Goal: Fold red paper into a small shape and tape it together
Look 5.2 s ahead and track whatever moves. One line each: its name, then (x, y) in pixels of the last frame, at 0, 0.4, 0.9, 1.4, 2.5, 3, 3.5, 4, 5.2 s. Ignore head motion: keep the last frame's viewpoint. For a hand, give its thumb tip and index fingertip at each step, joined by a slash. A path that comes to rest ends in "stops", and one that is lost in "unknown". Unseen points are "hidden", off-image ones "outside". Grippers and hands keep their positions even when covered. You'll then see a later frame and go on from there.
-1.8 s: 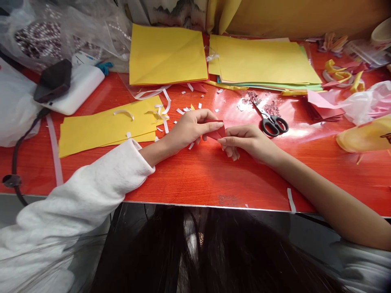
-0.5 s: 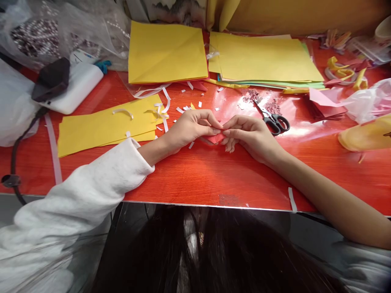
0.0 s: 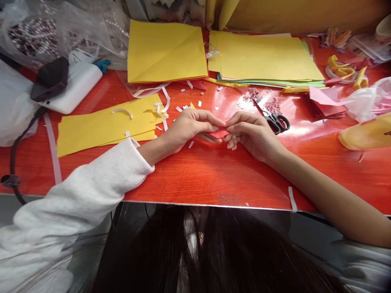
small folded red paper: (220, 133) (219, 134) (217, 128) (217, 125) (217, 130) (216, 133) (216, 132) (217, 128) (216, 132)
left hand: (216, 129)/(224, 125) (218, 129)/(223, 130) (215, 124)/(219, 122) (213, 122)/(217, 120) (214, 126)/(225, 122) (214, 129)/(226, 127) (217, 128)/(221, 127) (216, 124)/(218, 120) (218, 126)/(220, 127)
right hand: (228, 130)/(228, 127) (223, 126)/(224, 130) (226, 126)/(224, 123) (231, 123)/(227, 122) (229, 126)/(226, 123) (226, 128)/(223, 129) (224, 128)/(221, 129) (226, 120)/(223, 127) (225, 128)/(224, 128)

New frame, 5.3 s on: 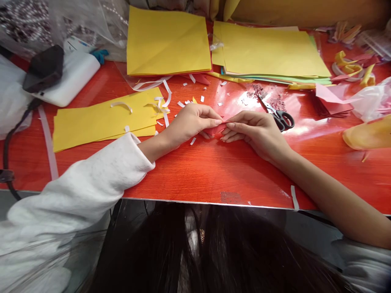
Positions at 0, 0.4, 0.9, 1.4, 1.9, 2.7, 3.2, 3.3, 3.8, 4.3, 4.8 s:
small folded red paper: (219, 129) (217, 131) (217, 128) (219, 129) (219, 130) (220, 128) (219, 131) (218, 130) (220, 129) (223, 128) (228, 120)
left hand: (220, 123)/(222, 124) (221, 124)/(224, 126) (220, 122)/(223, 123) (219, 123)/(222, 124) (219, 125)/(224, 124) (221, 123)/(224, 125) (219, 126)/(224, 124) (220, 122)/(223, 125) (223, 122)/(220, 129) (224, 127)/(217, 135) (227, 125)/(222, 137)
right hand: (228, 125)/(227, 125) (226, 128)/(221, 128) (228, 125)/(223, 126) (226, 120)/(220, 129) (223, 124)/(223, 133) (225, 120)/(226, 129) (222, 123)/(225, 131) (223, 123)/(225, 130) (225, 121)/(228, 129) (228, 119)/(229, 126) (234, 114)/(231, 125)

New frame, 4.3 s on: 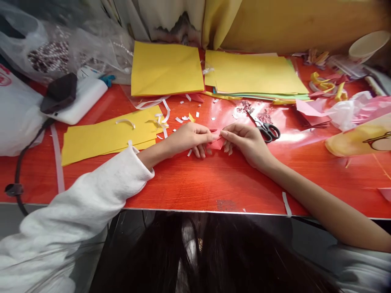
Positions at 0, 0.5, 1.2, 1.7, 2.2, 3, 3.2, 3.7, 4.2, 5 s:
small folded red paper: (216, 141) (220, 135) (221, 128) (222, 129) (218, 130) (218, 134) stops
left hand: (217, 140)/(211, 147) (220, 138)/(216, 148) (217, 131)/(215, 141) (220, 135)/(217, 139) (217, 133)/(213, 141) (214, 133)/(218, 131) (213, 135)/(218, 134) (214, 134)/(217, 132) (217, 134)/(215, 136) (217, 135)/(216, 138)
right hand: (220, 133)/(222, 139) (224, 130)/(223, 138) (224, 132)/(222, 133) (224, 134)/(221, 135) (218, 138)/(219, 141) (224, 133)/(222, 129) (225, 136)/(222, 137) (227, 133)/(225, 129) (225, 136)/(221, 134) (223, 135)/(222, 131)

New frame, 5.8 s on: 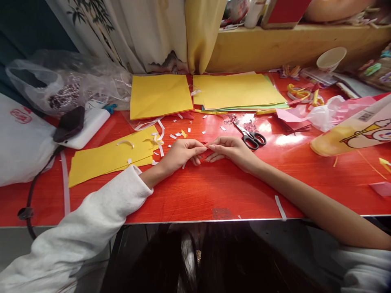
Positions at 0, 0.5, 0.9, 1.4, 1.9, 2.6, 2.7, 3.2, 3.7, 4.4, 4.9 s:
left hand: (208, 149)/(206, 153) (207, 145)/(205, 153) (207, 147)/(205, 154) (207, 148)/(206, 153) (208, 147)/(204, 155) (205, 149)/(205, 156) (205, 147)/(203, 156) (203, 152)/(204, 157) (206, 150)/(202, 158) (208, 147)/(204, 149) (205, 145)/(198, 143)
right hand: (209, 147)/(207, 149) (208, 150)/(211, 150) (207, 150)/(210, 150) (207, 149)/(209, 150) (208, 145)/(208, 150) (206, 150)/(210, 157) (206, 150)/(210, 157) (208, 152)/(209, 158) (209, 144)/(212, 155) (207, 148)/(209, 150) (208, 149)/(209, 151)

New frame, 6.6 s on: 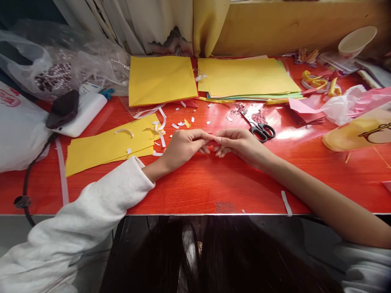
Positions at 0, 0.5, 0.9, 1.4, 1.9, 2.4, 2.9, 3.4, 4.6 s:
left hand: (208, 141)/(216, 140) (211, 136)/(209, 139) (214, 139)/(213, 135) (213, 141)/(215, 137) (211, 140)/(217, 137) (211, 137)/(216, 137) (211, 138)/(212, 139) (212, 141)/(215, 142) (211, 136)/(210, 135)
right hand: (214, 139)/(211, 143) (214, 138)/(212, 140) (217, 138)/(216, 135) (220, 139)/(218, 137) (219, 135)/(217, 138) (214, 142)/(214, 142) (214, 142)/(214, 141) (212, 143)/(211, 152) (218, 142)/(219, 150)

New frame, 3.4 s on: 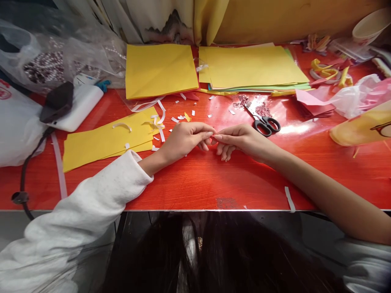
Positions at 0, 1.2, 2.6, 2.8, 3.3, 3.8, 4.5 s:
small folded red paper: (214, 138) (220, 135) (210, 138) (210, 140) (212, 143) (211, 143) (213, 148)
left hand: (213, 135)/(216, 136) (212, 129)/(211, 129) (217, 128)/(209, 138) (217, 128)/(210, 139) (208, 129)/(205, 137) (215, 131)/(208, 138) (225, 144)/(209, 145)
right hand: (213, 137)/(213, 146) (220, 136)/(220, 144) (210, 143)/(206, 148) (210, 146)/(205, 150) (213, 148)/(206, 149) (208, 151)/(208, 158) (205, 155)/(205, 159)

